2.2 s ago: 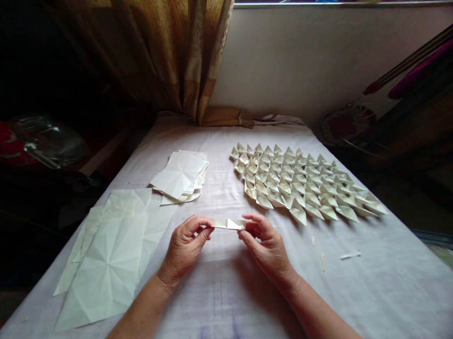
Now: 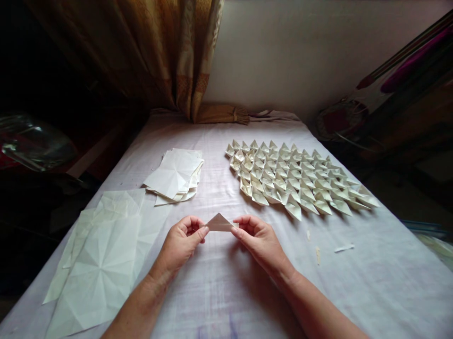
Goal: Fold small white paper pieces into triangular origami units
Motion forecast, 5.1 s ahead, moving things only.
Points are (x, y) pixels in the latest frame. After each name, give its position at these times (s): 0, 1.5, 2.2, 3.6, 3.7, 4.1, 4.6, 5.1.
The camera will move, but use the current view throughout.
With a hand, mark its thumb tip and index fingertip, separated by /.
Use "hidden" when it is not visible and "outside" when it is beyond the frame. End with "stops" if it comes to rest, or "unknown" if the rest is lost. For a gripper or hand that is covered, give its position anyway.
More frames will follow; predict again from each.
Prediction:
small folded white paper: (219, 223) (221, 220) (221, 235) (223, 232) (224, 233) (226, 230) (225, 228) (216, 228)
left hand: (211, 227)/(204, 229) (208, 230)/(211, 228) (207, 230)/(208, 235) (216, 238)/(224, 233) (216, 237)/(223, 232) (228, 243)/(223, 231) (226, 233)/(224, 222) (226, 231)/(221, 233)
right hand: (230, 228)/(233, 224) (235, 224)/(232, 224) (234, 226)/(232, 225) (232, 232)/(225, 230) (237, 231)/(230, 229) (241, 227)/(234, 220) (235, 227)/(231, 229) (235, 230)/(231, 239)

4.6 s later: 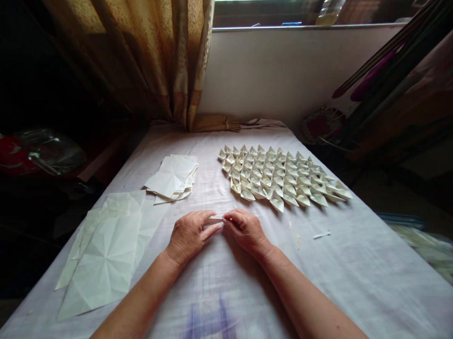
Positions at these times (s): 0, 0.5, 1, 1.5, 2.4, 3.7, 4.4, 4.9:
small folded white paper: (216, 220) (208, 219) (207, 223) (209, 226) (208, 225) (215, 215) stops
left hand: (217, 225)/(216, 216) (215, 220)/(212, 224) (215, 223)/(212, 227) (214, 228)/(212, 230) (213, 225)/(211, 230) (203, 218)/(202, 219) (202, 221)/(205, 222) (203, 222)/(204, 223)
right hand: (225, 219)/(222, 222) (223, 220)/(221, 229) (221, 223)/(222, 235) (220, 225)/(224, 236) (222, 229)/(222, 236) (224, 218)/(227, 228) (227, 213)/(225, 222) (226, 219)/(220, 220)

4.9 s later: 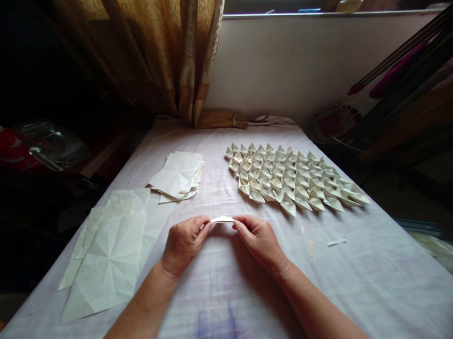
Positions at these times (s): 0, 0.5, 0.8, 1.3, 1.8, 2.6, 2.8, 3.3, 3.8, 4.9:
left hand: (210, 224)/(211, 224) (213, 224)/(210, 226) (212, 226)/(210, 225) (207, 226)/(208, 226) (211, 223)/(215, 229) (220, 222)/(221, 228) (223, 225)/(221, 222) (225, 228)/(225, 225) (227, 229)/(224, 228) (224, 226)/(222, 227)
right hand: (235, 221)/(228, 222) (233, 223)/(229, 225) (233, 220)/(229, 226) (228, 224)/(223, 222) (228, 223)/(222, 218) (220, 228)/(214, 228) (223, 229)/(215, 228) (227, 224)/(226, 231) (228, 224)/(226, 230) (227, 226)/(226, 238)

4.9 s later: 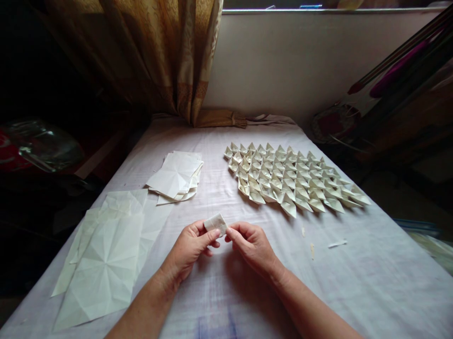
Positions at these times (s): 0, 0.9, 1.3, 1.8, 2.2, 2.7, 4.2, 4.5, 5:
small folded white paper: (215, 225) (217, 225) (217, 223) (219, 223) (218, 224) (220, 230) (218, 232) stops
left hand: (224, 230)/(222, 231) (223, 228)/(223, 228) (224, 228)/(224, 230) (227, 228)/(227, 229) (227, 230)/(225, 232) (223, 227)/(221, 226) (209, 255)/(219, 232) (210, 258)/(219, 232) (209, 257)/(211, 240)
right hand: (227, 229)/(226, 242) (222, 232)/(220, 232) (227, 226)/(221, 233) (229, 224)/(221, 230) (230, 224)/(223, 234) (231, 225)/(230, 241) (225, 245)/(219, 230) (228, 258)/(218, 238) (226, 260)/(216, 240)

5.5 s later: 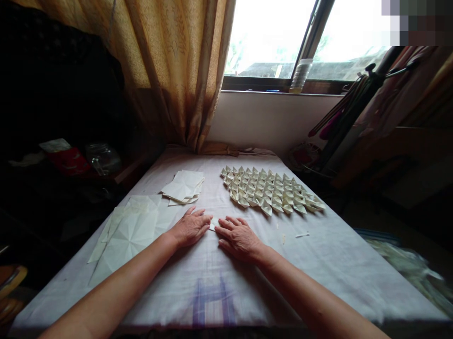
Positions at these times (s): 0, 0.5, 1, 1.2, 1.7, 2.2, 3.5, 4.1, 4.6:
left hand: (208, 226)/(213, 225) (213, 232)/(217, 225) (212, 244)/(216, 231) (212, 246)/(216, 230) (213, 248)/(217, 235) (212, 252)/(218, 233) (213, 241)/(214, 225) (211, 241)/(215, 225) (215, 238)/(217, 225)
right hand: (219, 243)/(213, 229) (218, 234)/(218, 238) (218, 235)/(212, 234) (221, 239)/(214, 233) (220, 227)/(215, 228) (218, 225)/(212, 223) (215, 219)/(211, 217) (219, 216)/(212, 214) (227, 220)/(218, 217)

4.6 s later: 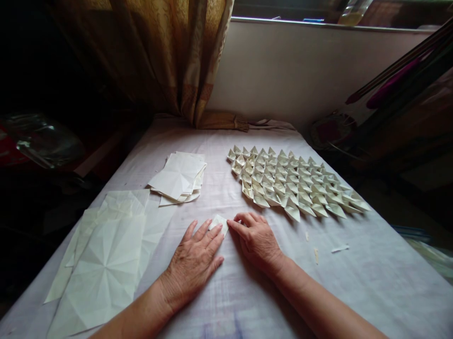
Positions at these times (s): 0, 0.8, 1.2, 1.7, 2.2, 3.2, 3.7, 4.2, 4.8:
left hand: (224, 257)/(226, 236) (215, 237)/(218, 231) (216, 237)/(218, 233) (215, 238)/(216, 236) (209, 232)/(210, 232) (208, 228)/(206, 231) (208, 228)/(211, 225) (210, 228)/(215, 222) (216, 225)/(219, 217)
right hand: (238, 228)/(226, 223) (229, 234)/(224, 228) (227, 235)/(221, 232) (226, 234)/(221, 235) (226, 226)/(228, 231) (224, 222)/(228, 228) (223, 221)/(228, 228) (223, 223)/(228, 227) (228, 223)/(232, 228)

